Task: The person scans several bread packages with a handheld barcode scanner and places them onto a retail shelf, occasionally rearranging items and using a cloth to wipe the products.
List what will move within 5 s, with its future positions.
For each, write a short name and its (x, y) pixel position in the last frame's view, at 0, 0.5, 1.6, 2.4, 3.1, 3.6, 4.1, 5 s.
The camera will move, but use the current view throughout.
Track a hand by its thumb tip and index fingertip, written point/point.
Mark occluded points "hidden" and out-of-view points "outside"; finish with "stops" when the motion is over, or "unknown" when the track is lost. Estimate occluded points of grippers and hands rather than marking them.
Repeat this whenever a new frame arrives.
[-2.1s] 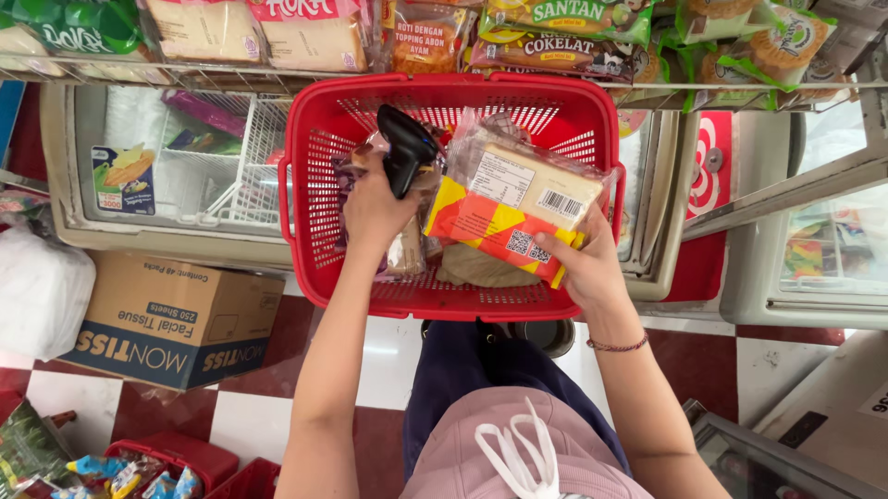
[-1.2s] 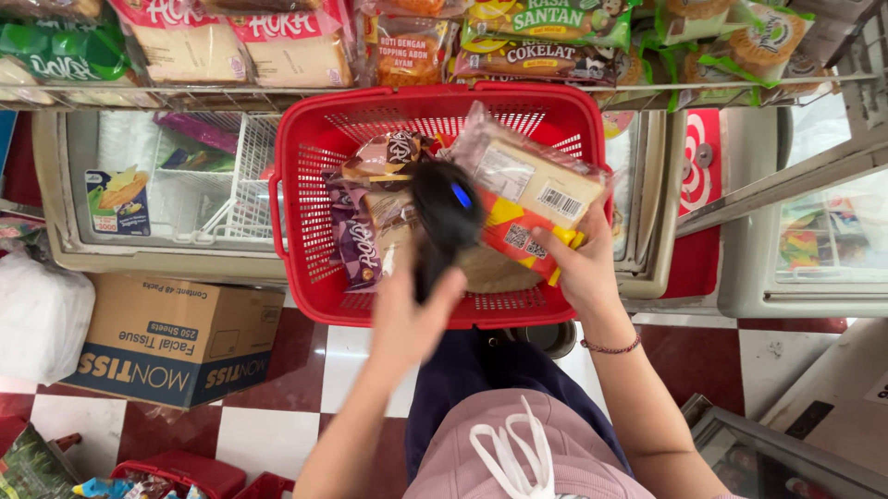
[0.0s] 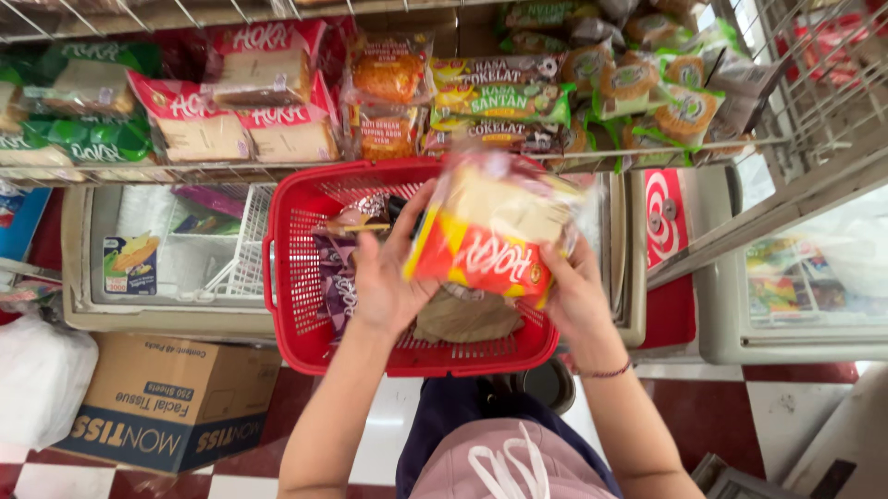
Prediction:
red and yellow Aoka bread package: (495, 230) (500, 264) outside outside outside outside outside hidden
left hand: (388, 239)/(435, 204) (457, 288)/(458, 213) (870, 5)/outside outside outside outside outside (522, 101)/(523, 82)
right hand: (546, 245)/(544, 215) (626, 281)/(593, 170) outside outside outside outside outside (646, 65)/(676, 9)

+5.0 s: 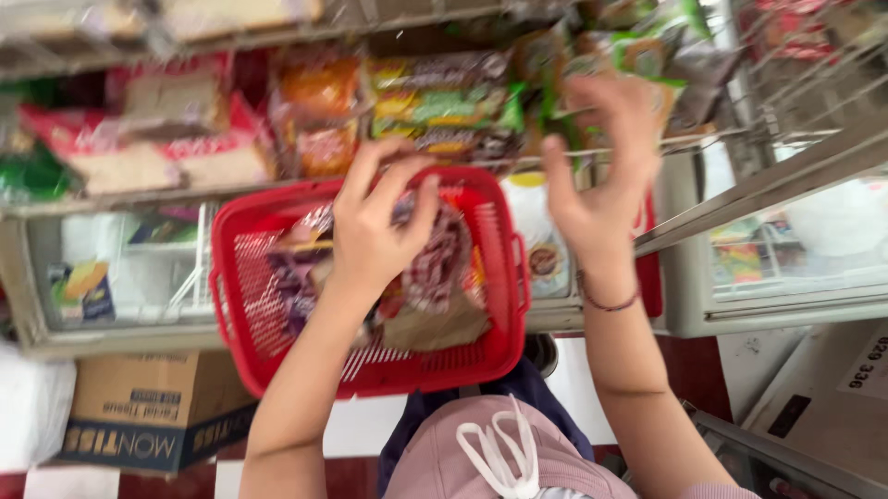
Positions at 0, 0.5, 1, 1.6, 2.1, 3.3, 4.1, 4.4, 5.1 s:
black handheld barcode scanner: hidden (363, 220) (293, 257) (265, 280) (298, 283) (312, 344) (283, 224) hidden hidden
brown and yellow Aoka bread package: (305, 233) (305, 233) (321, 211) (308, 230) (331, 235) (344, 258) (326, 277) (253, 273) outside
red and white checkered cloth: (437, 256) (407, 213) stops
left hand: (430, 179)/(427, 162) (389, 281)/(349, 227) (327, 297)/(286, 259) (302, 300)/(290, 294) (321, 313)/(318, 286) (329, 368)/(320, 354) (249, 236)/(313, 228) (227, 308)/(194, 215) outside
right hand: (553, 138)/(573, 93) (391, 258)/(387, 216) (345, 243)/(323, 212) (336, 234)/(333, 222) (387, 216)/(388, 224) (364, 287)/(387, 233) (365, 294)/(358, 269) (322, 252)/(339, 199) (84, 290)/(103, 218)

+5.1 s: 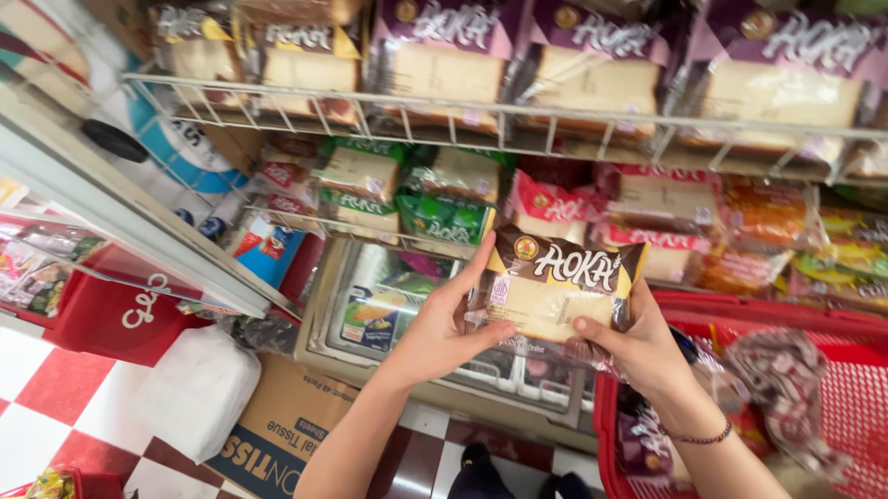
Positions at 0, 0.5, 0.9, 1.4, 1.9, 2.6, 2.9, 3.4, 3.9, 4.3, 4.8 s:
brown and yellow Aoka bread package: (558, 288) (429, 215) (224, 90) (151, 29) (172, 25) (198, 37) (204, 34) (195, 37) (208, 50) (194, 25) hidden
left hand: (513, 331)/(496, 232) (399, 284)/(351, 185) (197, 150)/(117, 56) (135, 71)/outside (132, 60)/outside (168, 81)/outside (166, 75)/outside (170, 79)/outside (169, 86)/(133, 4) (176, 67)/outside (337, 115)/(318, 81)
right hand: (577, 318)/(598, 264) (471, 260)/(473, 169) (280, 124)/(281, 26) (196, 62)/outside (216, 63)/outside (226, 82)/outside (227, 64)/(241, 14) (213, 51)/outside (229, 67)/(266, 15) (228, 62)/outside (402, 128)/(393, 86)

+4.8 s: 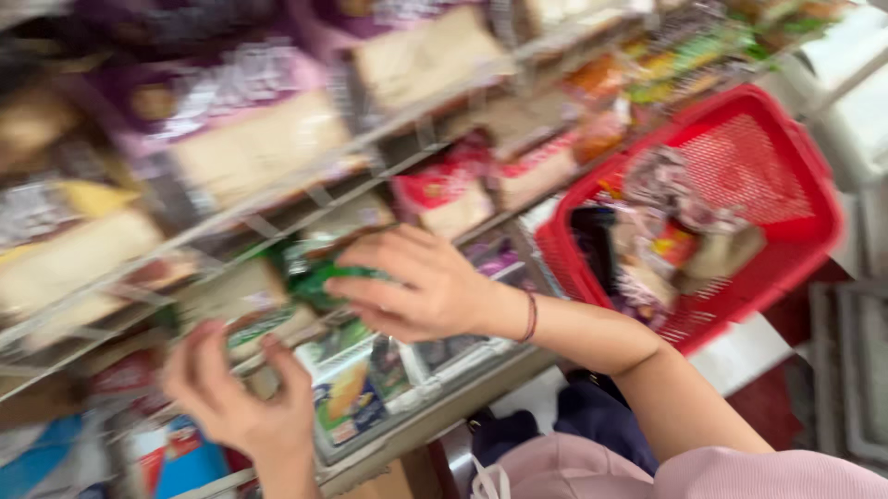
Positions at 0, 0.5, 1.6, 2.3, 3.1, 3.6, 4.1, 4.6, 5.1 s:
purple Aoka bread package: (641, 277) (719, 279) (790, 234) outside outside outside outside outside outside
olive green cloth: (724, 254) (724, 254) (724, 254) (766, 303) (794, 218) (777, 235) (848, 241) (752, 293) (852, 273)
red and white checkered cloth: (666, 187) (688, 200) hidden (781, 195) stops
left hand: (258, 335)/(217, 324) (660, 278)/(648, 262) (706, 282)/(663, 264) (784, 290)/(762, 269) (849, 244)/(843, 210) (830, 249)/(814, 232) outside (816, 304)/(802, 284) outside
right hand: (356, 304)/(332, 281) (668, 215)/(664, 202) (779, 228)/(777, 208) outside/(871, 213) outside/(881, 191) outside outside/(834, 207) outside (884, 201)/(818, 210)

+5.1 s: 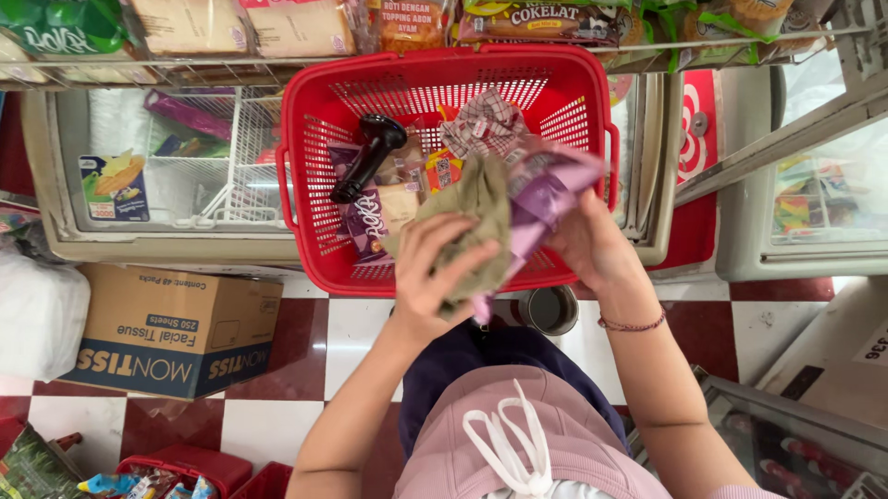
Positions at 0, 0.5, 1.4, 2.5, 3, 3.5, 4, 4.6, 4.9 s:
purple Aoka bread package: (541, 201) (559, 201) (538, 226) (623, 218) (622, 216) (545, 172) (541, 181) (569, 184) (529, 194)
olive green cloth: (465, 229) (475, 245) (493, 192) (404, 192) stops
red and white checkered cloth: (484, 126) (484, 126) (484, 126) (511, 159) (516, 116) (542, 207) (543, 262) (424, 227) (421, 234)
left hand: (495, 291)/(489, 245) (498, 345)/(504, 252) (509, 228)/(513, 186) (508, 183)/(478, 129) (495, 160)/(472, 122) (543, 298)/(549, 264) (536, 290)/(562, 273) (427, 233)/(426, 216) (469, 255)/(447, 231)
right hand: (585, 180)/(543, 169) (591, 186)/(554, 175) (578, 184)/(529, 168) (677, 207)/(657, 186) (667, 198)/(648, 173) (590, 171)/(530, 166) (607, 166)/(521, 181) (653, 160)/(607, 131) (588, 178)/(542, 159)

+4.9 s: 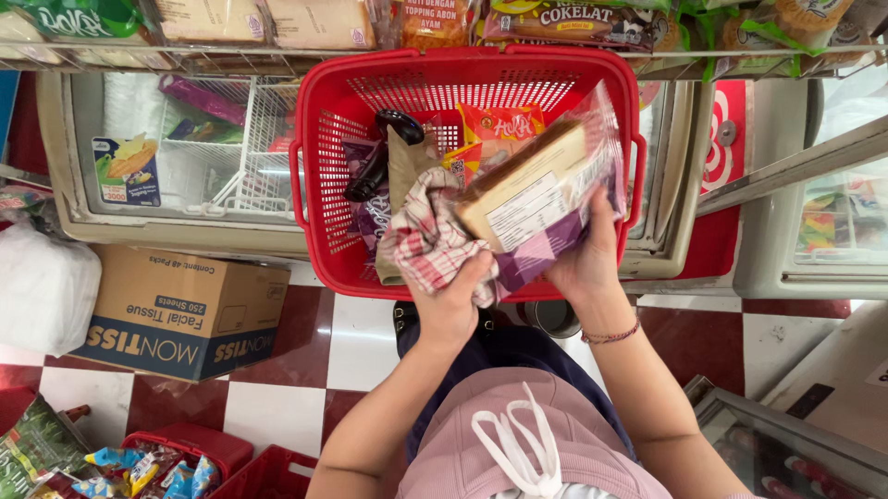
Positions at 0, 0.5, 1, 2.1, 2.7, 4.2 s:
black handheld barcode scanner: (382, 152) (382, 152) (382, 152) (382, 152) (382, 152) (454, 259)
purple Aoka bread package: (544, 201) (540, 203) (552, 236) (637, 196) (485, 230) (538, 169)
red and white checkered cloth: (433, 238) (530, 306) (515, 216) (497, 222) (556, 222) (556, 222)
left hand: (480, 261)/(459, 235) (521, 315)/(548, 313) (534, 260)/(506, 194) (524, 256)/(501, 211) (463, 194)/(481, 172) (471, 296)/(463, 282)
right hand: (606, 188)/(559, 165) (623, 186)/(550, 185) (555, 223)/(527, 197) (726, 203)/(687, 162) (480, 311)/(469, 260) (555, 192)/(567, 163)

